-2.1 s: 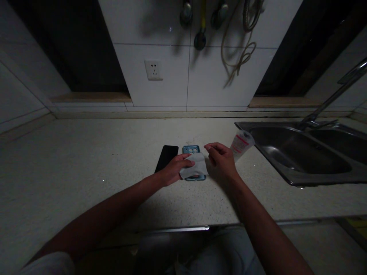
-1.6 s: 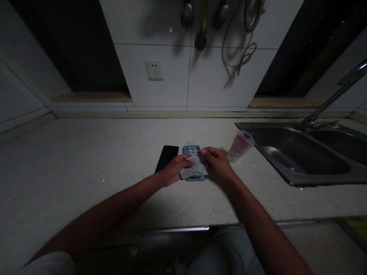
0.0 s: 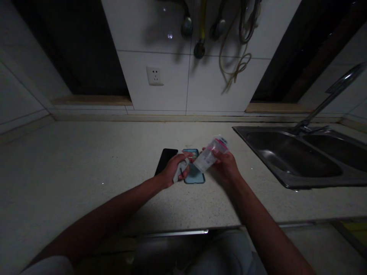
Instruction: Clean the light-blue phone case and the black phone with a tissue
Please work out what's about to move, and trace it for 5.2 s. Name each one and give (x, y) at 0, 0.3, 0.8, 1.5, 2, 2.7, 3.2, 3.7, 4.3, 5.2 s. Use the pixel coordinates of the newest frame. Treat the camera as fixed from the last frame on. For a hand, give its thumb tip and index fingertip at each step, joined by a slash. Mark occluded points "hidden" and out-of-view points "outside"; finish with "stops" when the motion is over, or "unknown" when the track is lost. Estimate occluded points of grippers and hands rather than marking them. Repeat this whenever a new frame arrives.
white tissue: (181, 169) (179, 184) (188, 169) (193, 174) (196, 178) (186, 165) (192, 174) (192, 167) (179, 163) (203, 159)
translucent bottle with pink label: (210, 154) (207, 154) (207, 157) (214, 152) (211, 156) (232, 157) (218, 153) (226, 149) (240, 150) (239, 153)
left hand: (188, 155)/(192, 157) (201, 165)/(196, 163) (205, 176)/(202, 171) (195, 169)/(200, 160) (199, 172)/(203, 164) (191, 163)/(196, 158) (201, 168)/(207, 174) (202, 169)/(207, 166) (183, 154)/(184, 152) (195, 163)/(198, 151)
right hand: (213, 149)/(211, 148) (212, 154)/(208, 146) (217, 148)/(210, 147) (217, 151)/(216, 144) (210, 156)/(210, 150) (239, 142)/(232, 143) (223, 148)/(220, 142) (222, 148)/(225, 142) (231, 146)/(244, 143) (202, 160)/(203, 166)

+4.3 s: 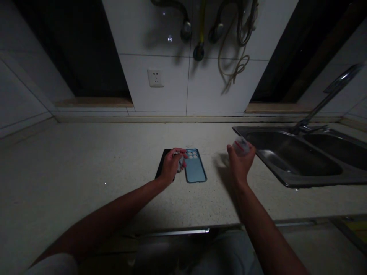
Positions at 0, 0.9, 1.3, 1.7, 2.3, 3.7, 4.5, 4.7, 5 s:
white tissue: (180, 163) (203, 158) (203, 157) (208, 154) (196, 159) (197, 156) (193, 182) (199, 170) (202, 151)
light-blue phone case: (194, 166) (194, 166) (194, 166) (197, 175) (200, 180) (188, 174) (186, 171) (187, 174) (187, 177)
left hand: (183, 153)/(184, 152) (195, 162)/(198, 151) (192, 170)/(193, 165) (190, 171)/(191, 154) (196, 160)/(206, 165) (187, 152)/(200, 160) (182, 153)/(200, 160) (185, 152)/(200, 161) (189, 156)/(205, 167)
right hand: (231, 145)/(243, 143) (202, 159)/(203, 166) (200, 159)/(205, 161) (207, 155)/(209, 152) (197, 164)/(191, 159) (199, 156)/(200, 157) (192, 193)/(195, 194) (198, 174)/(202, 174) (201, 144)/(205, 150)

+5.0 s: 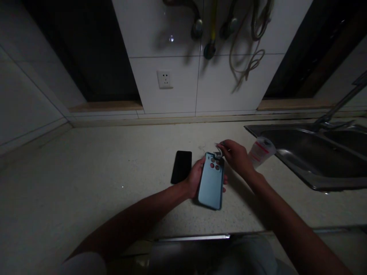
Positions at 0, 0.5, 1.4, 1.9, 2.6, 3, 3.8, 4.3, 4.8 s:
white tissue: (218, 152) (215, 149) (198, 197) (201, 199) (206, 202) (217, 163) (222, 207) hidden hidden
light-blue phone case: (212, 181) (211, 179) (210, 177) (210, 187) (209, 183) (211, 186) (207, 185) (221, 190) (219, 179)
right hand: (218, 145)/(221, 151) (225, 140)/(223, 146) (213, 200)/(197, 194) (212, 163)/(201, 156) (216, 215)/(203, 209) (222, 184)/(210, 177) (233, 212)/(227, 217) (227, 192)/(224, 186) (229, 176)/(230, 174)

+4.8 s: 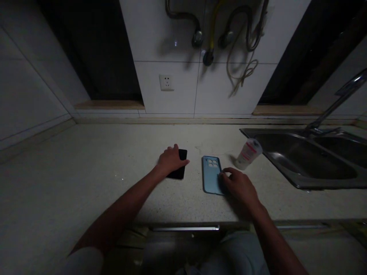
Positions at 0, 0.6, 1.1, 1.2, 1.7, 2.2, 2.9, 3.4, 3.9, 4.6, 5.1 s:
white tissue: hidden (212, 161) hidden hidden hidden hidden hidden hidden hidden (196, 162) (188, 155)
black phone with white back: (178, 164) (185, 160) (192, 166) (192, 165) (194, 167) (193, 166) (190, 160) (195, 167) (195, 168) (191, 165) (186, 173)
left hand: (190, 163)/(179, 149) (192, 151)/(193, 152) (183, 145)/(198, 150) (181, 145)/(198, 149) (186, 147)/(201, 152) (184, 147)/(203, 155) (178, 146)/(196, 148) (185, 147)/(200, 150) (184, 145)/(201, 151) (184, 147)/(197, 152) (193, 152)/(198, 161)
right hand: (221, 173)/(222, 172) (215, 156)/(213, 147) (193, 151)/(187, 147) (190, 158)/(182, 153) (202, 162)/(192, 154) (206, 188)/(191, 180) (191, 181)/(179, 170) (199, 163)/(194, 158) (187, 158)/(184, 158) (200, 163)/(193, 159) (193, 150)/(187, 145)

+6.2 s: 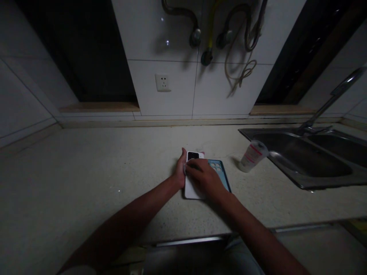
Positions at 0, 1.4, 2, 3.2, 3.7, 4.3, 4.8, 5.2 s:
white tissue: (186, 168) (195, 192) (185, 191) (194, 156) (200, 155) (196, 154) (186, 167) (193, 161)
black phone with white back: (196, 176) (195, 174) (192, 172) (195, 170) (202, 170) (197, 172) (186, 172) (189, 174)
left hand: (185, 148)/(204, 154) (184, 152)/(202, 155) (182, 154)/(198, 153) (184, 152)/(194, 158) (196, 152)/(200, 154) (194, 153)/(195, 154) (180, 148)/(196, 151) (187, 148)/(198, 154)
right hand: (189, 172)/(183, 170) (200, 197)/(195, 197) (189, 194)/(187, 198) (196, 158)/(198, 159) (202, 154)/(205, 155) (202, 155)/(204, 155) (190, 167)/(190, 168) (197, 163)/(197, 164)

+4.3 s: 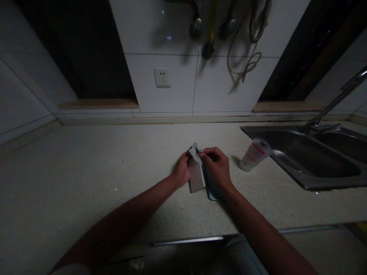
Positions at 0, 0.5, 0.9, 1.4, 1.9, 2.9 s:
white tissue: (195, 153) (184, 167) (192, 160) (191, 162) (191, 172) (191, 194)
black phone with white back: (196, 171) (185, 170) (187, 173) (188, 171) stops
left hand: (193, 152)/(194, 153) (179, 146)/(196, 149) (186, 146)/(197, 153) (182, 147)/(195, 148) stops
right hand: (201, 154)/(203, 153) (189, 166)/(189, 168) (196, 162)/(196, 163) (196, 164)/(196, 165) (197, 173)/(198, 173) (198, 192)/(198, 192)

